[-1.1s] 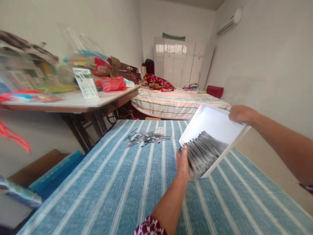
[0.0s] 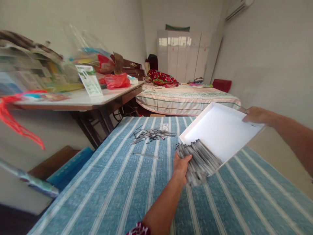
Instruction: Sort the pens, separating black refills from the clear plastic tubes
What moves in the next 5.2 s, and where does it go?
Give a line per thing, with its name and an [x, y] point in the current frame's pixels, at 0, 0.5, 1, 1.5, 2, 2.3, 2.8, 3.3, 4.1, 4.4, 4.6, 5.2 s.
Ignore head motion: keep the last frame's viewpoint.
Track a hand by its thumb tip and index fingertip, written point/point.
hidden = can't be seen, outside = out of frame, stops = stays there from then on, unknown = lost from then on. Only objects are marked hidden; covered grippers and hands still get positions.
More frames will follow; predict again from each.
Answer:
white shallow tray: [221, 135] [232, 154] [229, 155] [233, 156] stops
bunch of clear pens: [199, 161] [214, 171] [217, 170] [214, 172] stops
clear pen barrel: [146, 155] [146, 155] [146, 155] [146, 155] [146, 162] [151, 171] [150, 171] [150, 171] [150, 172] [150, 172] [150, 172] [147, 172]
left hand: [192, 155]/[186, 149] [205, 162]/[197, 152] [193, 167]/[190, 158] [163, 163]/[166, 159] [153, 161]/[153, 161] [150, 170]/[150, 167] [149, 170]/[147, 171] [150, 170]/[148, 170] [150, 170]/[147, 173] [149, 170]/[146, 173] [149, 170]/[146, 173] [146, 169]/[141, 173]
right hand: [246, 118]/[245, 120] [254, 149]/[255, 150] [245, 140]/[246, 141] [205, 176]/[202, 175] [173, 187]/[170, 185] [168, 177]/[165, 190] [165, 177]/[164, 184] [166, 176]/[163, 187] [165, 179]/[166, 187] [164, 179]/[165, 187] [162, 183]/[165, 185] [162, 186]/[165, 185]

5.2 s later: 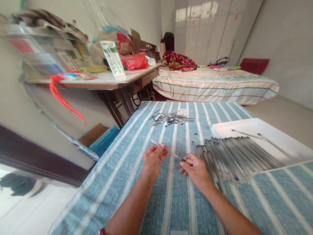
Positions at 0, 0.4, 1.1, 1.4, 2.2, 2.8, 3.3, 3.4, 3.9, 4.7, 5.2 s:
clear pen barrel: [165, 149] [157, 146] [142, 144] [135, 143] [171, 161] [171, 163] [174, 167] [174, 172] [152, 177] [148, 154] [157, 153]
black pen refill: hidden [184, 163] [165, 158] [169, 159] hidden hidden [163, 158] stops
left hand: [166, 146]/[161, 149] [158, 142]/[156, 145] [141, 139]/[141, 140] [138, 138]/[139, 137] [174, 164]/[172, 170] [174, 167]/[166, 174] [179, 171]/[174, 179] [180, 178]/[173, 188] [156, 178]/[150, 194] [153, 155]/[153, 152] [163, 153]/[157, 145]
right hand: [180, 162]/[183, 162] [179, 161]/[179, 161] [178, 167]/[185, 176] [178, 168]/[185, 177] [183, 155]/[184, 167] [182, 160]/[181, 163] [180, 166]/[184, 172] [180, 172]/[185, 180] [191, 181]/[191, 184] [158, 172]/[156, 170] [168, 170]/[168, 173]

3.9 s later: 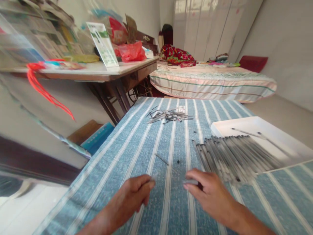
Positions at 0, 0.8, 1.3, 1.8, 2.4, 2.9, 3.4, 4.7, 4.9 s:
clear pen barrel: [148, 181] [145, 154] [155, 153] [150, 152] [145, 151] [146, 159] stops
clear pen barrel: hidden hidden hidden hidden hidden hidden [184, 170] [179, 165] [174, 163]
left hand: [153, 182]/[146, 200] [150, 155]/[150, 151] [161, 152]/[155, 144] [162, 158]/[161, 161] [147, 155]/[144, 156] [178, 162]/[175, 166] [186, 166]/[185, 169] [183, 163]/[185, 169] [171, 154]/[176, 160]
right hand: [191, 185]/[191, 188] [156, 174]/[154, 172] [166, 171]/[167, 175] [166, 170]/[165, 171] [204, 165]/[202, 165] [211, 166]/[209, 167] [187, 174]/[182, 174] [186, 175]/[183, 176] [179, 174]/[180, 181]

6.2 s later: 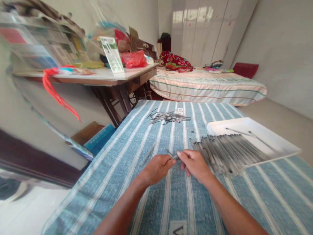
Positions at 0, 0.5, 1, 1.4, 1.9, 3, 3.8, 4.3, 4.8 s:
clear pen barrel: [170, 161] [169, 160] [171, 162] [171, 161] [169, 161] [167, 162] [164, 160] [150, 153] [149, 149]
left hand: [176, 161]/[169, 172] [174, 165]/[168, 174] [174, 168]/[168, 178] [173, 168]/[168, 178] [171, 167]/[167, 176] [171, 168]/[166, 175] [170, 165]/[165, 176] [153, 155]/[152, 160] [149, 152]/[145, 154]
right hand: [179, 152]/[181, 164] [179, 157]/[183, 169] [180, 159]/[182, 171] [179, 159]/[183, 170] [177, 160]/[178, 166] [177, 161]/[180, 166] [175, 159]/[178, 166] [191, 150]/[192, 152] [197, 155]/[200, 156]

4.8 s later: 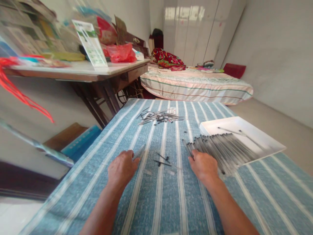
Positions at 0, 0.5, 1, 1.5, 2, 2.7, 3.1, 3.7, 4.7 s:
clear pen barrel: [135, 157] [133, 169] stops
clear pen with black refill: hidden hidden [157, 160] [122, 150] [156, 176] [166, 174] [166, 175] [167, 175] [159, 169]
left hand: [137, 158]/[133, 161] [157, 159]/[155, 165] [156, 153]/[160, 156] [122, 144]/[125, 147] [165, 162]/[164, 175] [170, 176]/[170, 186] [170, 178]/[170, 188] [169, 176]/[168, 186] [162, 169]/[155, 183]
right hand: [190, 158]/[193, 159] [191, 161]/[192, 164] [164, 179]/[168, 189] [162, 184]/[169, 192] [172, 160]/[171, 170] [174, 163]/[175, 172] [174, 162]/[177, 173] [173, 164]/[177, 174] [172, 164]/[171, 163]

